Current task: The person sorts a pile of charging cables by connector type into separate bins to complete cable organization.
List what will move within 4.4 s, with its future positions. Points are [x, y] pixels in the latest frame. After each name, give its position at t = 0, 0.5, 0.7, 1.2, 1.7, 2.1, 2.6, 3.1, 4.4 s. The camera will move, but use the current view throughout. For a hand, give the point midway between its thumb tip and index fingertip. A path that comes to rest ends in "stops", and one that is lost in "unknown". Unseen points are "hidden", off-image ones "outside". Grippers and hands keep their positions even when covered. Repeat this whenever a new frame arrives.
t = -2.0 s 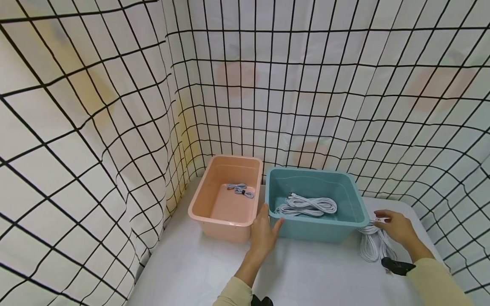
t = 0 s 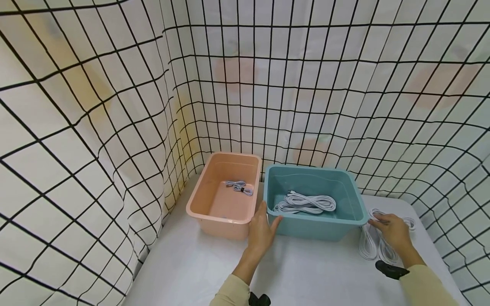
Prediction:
coiled white charging cable: [392, 220] [398, 205] [399, 201] [393, 187] [392, 184] [387, 180] [378, 175] [365, 172] [331, 168]
right hand: [374, 218] [378, 205] [378, 200] [371, 189] [367, 184] [363, 180] [353, 176] [341, 173] [307, 169]

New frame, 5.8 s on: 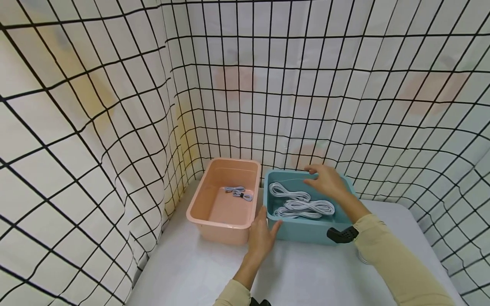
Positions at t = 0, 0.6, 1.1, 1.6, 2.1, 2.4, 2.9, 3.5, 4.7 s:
right hand: [306, 174] [318, 177] [330, 183] [353, 190] [373, 210] [381, 222] [392, 244] [393, 252] [399, 238]

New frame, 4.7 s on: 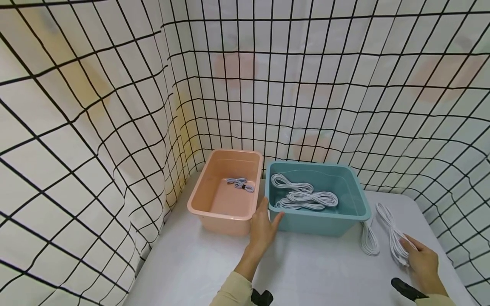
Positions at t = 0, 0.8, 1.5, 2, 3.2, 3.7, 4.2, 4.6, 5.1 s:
coiled white charging cable: [394, 233] [400, 213] [388, 197] [377, 188] [326, 175] [316, 200] stops
right hand: [404, 231] [408, 214] [400, 199] [389, 191] [336, 171] [338, 162] [341, 169] [351, 177] [368, 186]

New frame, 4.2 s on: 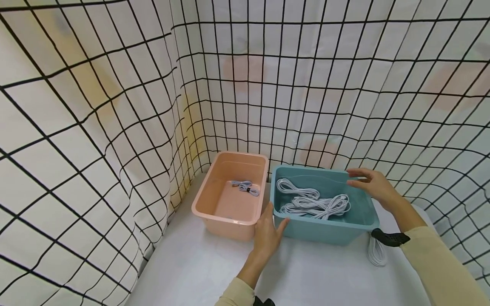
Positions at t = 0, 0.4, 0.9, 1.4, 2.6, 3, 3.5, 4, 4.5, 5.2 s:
coiled white charging cable: [376, 247] [376, 247] [376, 247] [376, 247] [376, 247] [376, 246] [376, 245] [382, 245] [387, 241] [404, 215]
right hand: [349, 176] [360, 184] [378, 193] [390, 208] [385, 243] [385, 248] [387, 247] [396, 246] [404, 240] [425, 220]

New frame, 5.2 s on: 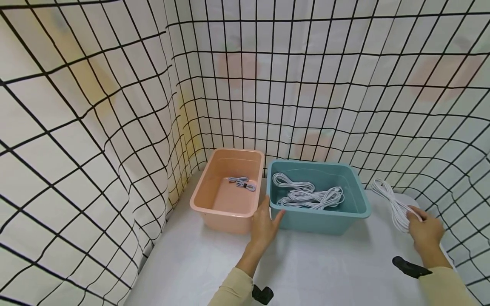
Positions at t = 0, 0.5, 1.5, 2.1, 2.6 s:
coiled white charging cable: [394, 202] [389, 180] [346, 166] [329, 165] [317, 166]
right hand: [414, 208] [410, 185] [363, 162] [345, 159] [336, 149]

